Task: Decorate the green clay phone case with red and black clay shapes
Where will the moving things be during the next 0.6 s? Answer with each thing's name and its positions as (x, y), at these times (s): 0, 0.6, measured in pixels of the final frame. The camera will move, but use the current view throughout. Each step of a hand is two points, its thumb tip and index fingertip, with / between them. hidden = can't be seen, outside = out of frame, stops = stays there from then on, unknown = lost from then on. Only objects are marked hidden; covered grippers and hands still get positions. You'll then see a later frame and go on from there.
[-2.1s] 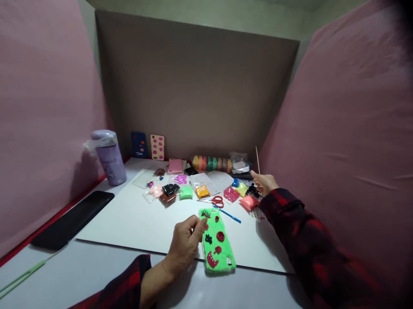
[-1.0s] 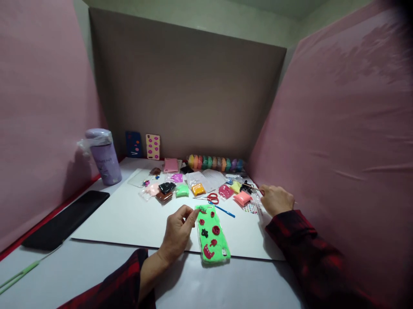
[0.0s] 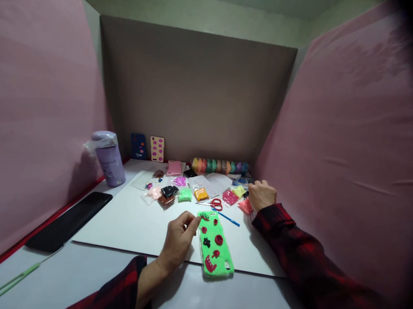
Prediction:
right hand: (252, 189)/(251, 191) (265, 195)/(261, 195)

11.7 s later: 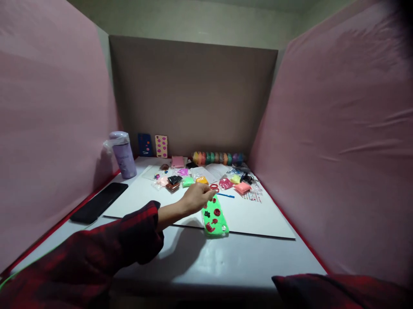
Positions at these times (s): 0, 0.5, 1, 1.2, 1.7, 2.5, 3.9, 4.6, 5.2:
long wooden skewer: hidden hidden (147, 217) (220, 168) (231, 192) (248, 195) (252, 199) (250, 193) (249, 191)
left hand: (216, 190)/(211, 202) (219, 179)/(214, 186) (210, 174)/(205, 180) (202, 176)/(200, 187) (204, 197)/(202, 202) (203, 198)/(200, 205) (205, 199)/(205, 206) (205, 203)/(207, 209) (205, 203)/(207, 210)

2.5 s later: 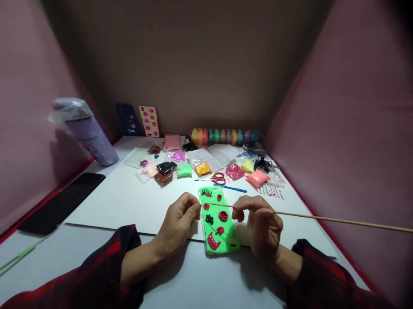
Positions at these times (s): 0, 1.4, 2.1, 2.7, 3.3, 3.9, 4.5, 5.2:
long wooden skewer: (284, 214) (289, 219) (283, 203) (280, 198) (283, 199) (282, 198) (287, 220) (334, 231)
left hand: (201, 202)/(197, 212) (205, 205)/(204, 213) (205, 209)/(207, 218) (204, 209)/(207, 218) (204, 207)/(206, 216) (205, 207)/(206, 216) (205, 206)/(205, 218) (197, 200)/(198, 211)
right hand: (265, 209)/(237, 212) (235, 221)/(227, 230) (226, 214)/(224, 225) (225, 213)/(222, 224) (226, 211)/(223, 223) (225, 214)/(222, 224) (240, 212)/(227, 217) (345, 219)/(283, 229)

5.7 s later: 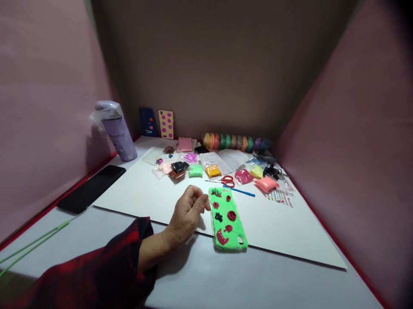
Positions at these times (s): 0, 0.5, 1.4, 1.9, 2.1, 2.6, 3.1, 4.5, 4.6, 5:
long wooden skewer: hidden hidden (229, 259) (222, 257) (223, 257) (221, 258) (218, 258) (208, 256) (207, 255) (211, 253)
left hand: (210, 194)/(205, 202) (213, 199)/(210, 214) (221, 205)/(215, 219) (220, 206)/(215, 221) (221, 208)/(215, 223) (222, 207)/(215, 224) (224, 212)/(220, 225) (219, 207)/(215, 215) (220, 208)/(215, 216) (221, 213)/(216, 215)

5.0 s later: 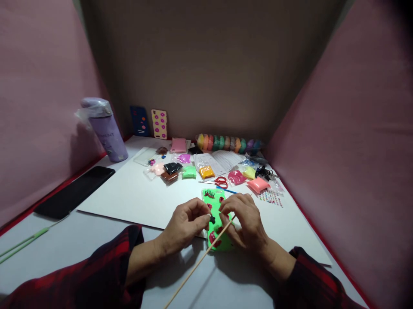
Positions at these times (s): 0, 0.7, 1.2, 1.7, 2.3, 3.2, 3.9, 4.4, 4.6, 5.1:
long wooden skewer: (203, 257) (208, 258) (217, 257) (223, 259) (233, 263) (278, 237) (250, 252) (256, 245) (255, 243) (292, 231)
left hand: (214, 215)/(209, 217) (211, 213)/(206, 217) (215, 214)/(211, 216) (217, 215)/(210, 221) (218, 216)/(213, 224) (218, 214)/(213, 218) (217, 217)/(214, 222) (218, 218)/(212, 226) (216, 213)/(213, 218) (213, 206)/(209, 215)
right hand: (224, 214)/(225, 219) (223, 212)/(221, 216) (222, 213)/(218, 212) (221, 215)/(220, 219) (219, 219)/(213, 214) (281, 224)/(241, 211) (222, 223)/(215, 220) (221, 222)/(220, 225) (228, 218)/(224, 216) (245, 225)/(231, 219)

